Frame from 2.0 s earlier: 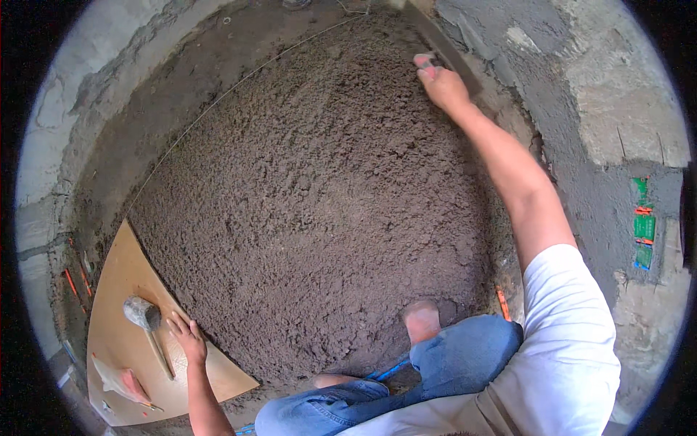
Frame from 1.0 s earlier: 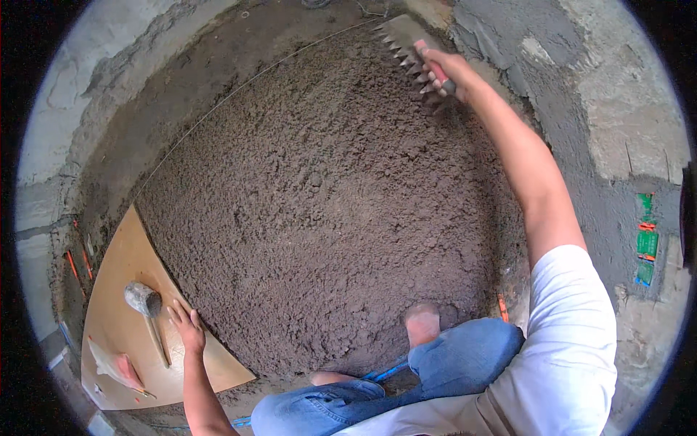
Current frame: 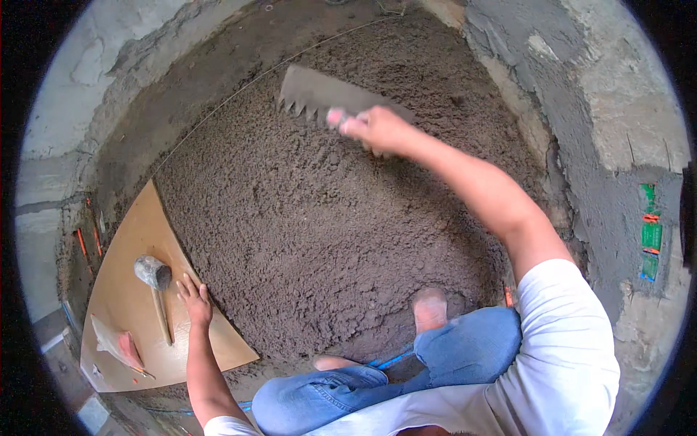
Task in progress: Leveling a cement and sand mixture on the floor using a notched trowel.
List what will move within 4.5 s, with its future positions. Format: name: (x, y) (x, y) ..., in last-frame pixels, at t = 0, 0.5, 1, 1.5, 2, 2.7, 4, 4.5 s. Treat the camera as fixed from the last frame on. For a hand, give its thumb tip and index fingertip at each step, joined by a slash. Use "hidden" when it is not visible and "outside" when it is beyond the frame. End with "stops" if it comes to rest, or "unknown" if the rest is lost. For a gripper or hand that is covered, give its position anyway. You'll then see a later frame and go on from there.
notched steel trowel with pink handle: (344, 102) (443, 42) (322, 97) (302, 83) (335, 75) (390, 70) (424, 47) (424, 54)
right hand: (344, 127)/(364, 136) (414, 61)/(422, 73) (319, 131)/(334, 131) (307, 100)/(333, 116) (332, 78)/(352, 100) (395, 81)/(407, 101) (421, 55)/(426, 72) (424, 40)/(418, 54)

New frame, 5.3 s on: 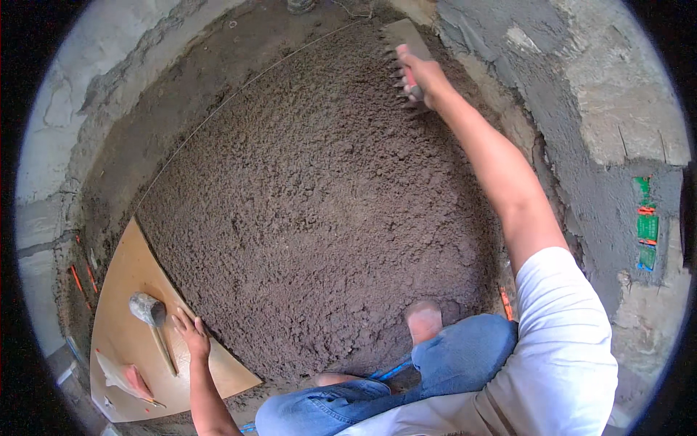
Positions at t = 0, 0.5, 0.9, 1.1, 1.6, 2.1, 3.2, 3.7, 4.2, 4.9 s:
notched steel trowel with pink handle: (409, 59) (393, 52) (389, 71) (393, 72) (425, 48) (389, 74) (374, 186) (470, 111) (410, 211) (452, 202)
right hand: (404, 51)/(404, 68) (391, 37)/(392, 53) (398, 65)/(396, 83) (401, 80)/(408, 98) (414, 40)/(421, 57) (382, 110)/(393, 102) (407, 229)/(408, 218) (466, 144)/(467, 137) (451, 233)/(450, 226) (450, 259)/(455, 250)

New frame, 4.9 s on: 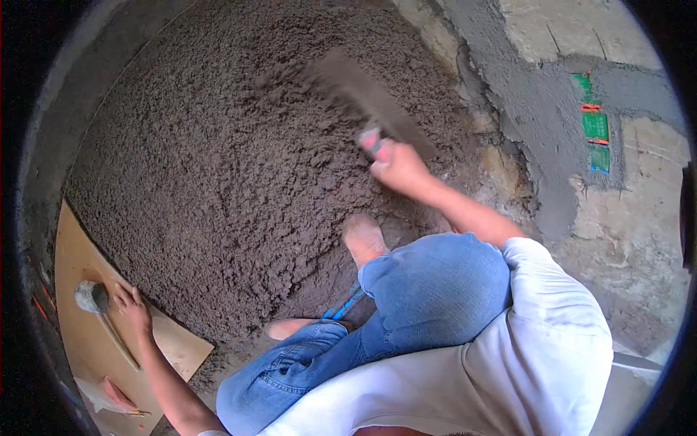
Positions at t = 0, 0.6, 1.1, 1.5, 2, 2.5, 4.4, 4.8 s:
notched steel trowel with pink handle: (372, 107) (456, 72) (317, 51) (292, 230) (227, 216) (304, 185) (376, 91) (362, 4)
right hand: (379, 165)/(383, 157) (435, 102)/(441, 97) (323, 86)/(324, 76) (328, 210)/(323, 203) (271, 209)/(266, 204) (343, 228)/(339, 215) (392, 126)/(395, 124) (374, 46)/(377, 42)

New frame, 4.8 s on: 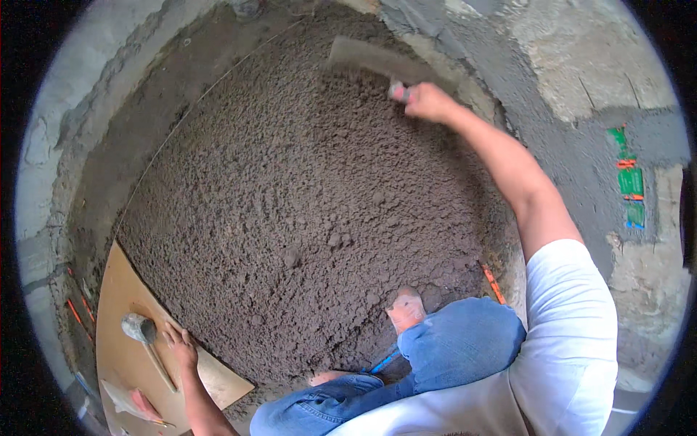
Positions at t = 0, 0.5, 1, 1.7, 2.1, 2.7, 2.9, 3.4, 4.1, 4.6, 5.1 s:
notched steel trowel with pink handle: (392, 68) (370, 64) (258, 181) (232, 275) (317, 348) (323, 317) (349, 235) (374, 204) (511, 196) (362, 150) (348, 240)
left hand: (184, 333)/(167, 323) (184, 332)/(166, 322) (192, 332)/(176, 319) (198, 333)/(182, 319) (202, 330)/(188, 314) (192, 336)/(179, 323) (192, 337)/(178, 323) (190, 338)/(176, 324) (199, 347)/(182, 334) stops
right hand: (409, 114)/(412, 107) (365, 102)/(370, 96) (301, 198)/(302, 192) (279, 283)/(275, 277) (345, 341)/(341, 336) (361, 330)/(359, 322) (370, 283)/(374, 274) (366, 247)/(377, 243) (484, 216)/(488, 221) (362, 192)/(372, 186) (375, 285)/(380, 271)

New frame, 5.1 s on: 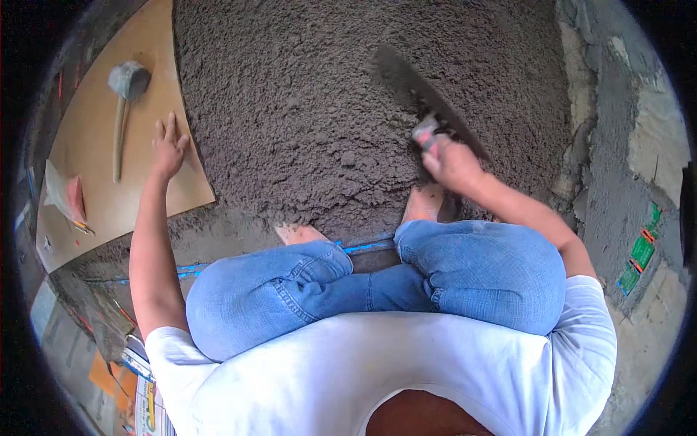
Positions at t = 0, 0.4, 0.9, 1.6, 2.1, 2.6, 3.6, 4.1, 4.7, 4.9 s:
notched steel trowel with pink handle: (429, 102) (357, 147) (292, 44) (276, 110) (258, 37) (272, 131) (275, 155) (261, 120) (272, 153) (263, 39)
right hand: (423, 159)/(434, 150) (397, 192)/(402, 176) (330, 80)/(348, 63) (317, 155)/(333, 138) (269, 79)/(290, 67) (308, 147)/(312, 134) (308, 177)/(314, 164) (290, 161)/(310, 157) (303, 180)/(319, 165) (287, 75)/(308, 72)

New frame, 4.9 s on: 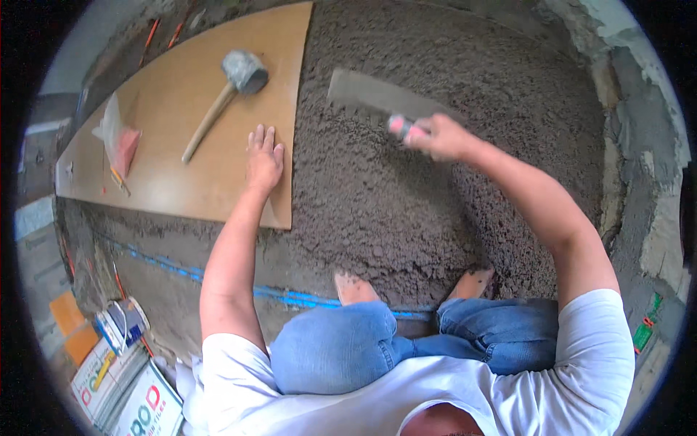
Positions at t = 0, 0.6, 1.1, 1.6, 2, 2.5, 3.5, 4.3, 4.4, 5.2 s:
notched steel trowel with pink handle: (394, 102) (424, 43) (433, 26) (475, 39) (509, 59) (539, 75) (560, 90) (610, 119) (609, 114) (577, 92)
right hand: (407, 144)/(420, 147) (432, 80)/(446, 86) (427, 47)/(434, 61) (464, 53)/(466, 70) (499, 79)/(500, 93) (518, 91)/(522, 92) (559, 102)/(555, 113) (597, 114)/(594, 127) (595, 110)/(594, 122) (564, 113)/(571, 113)

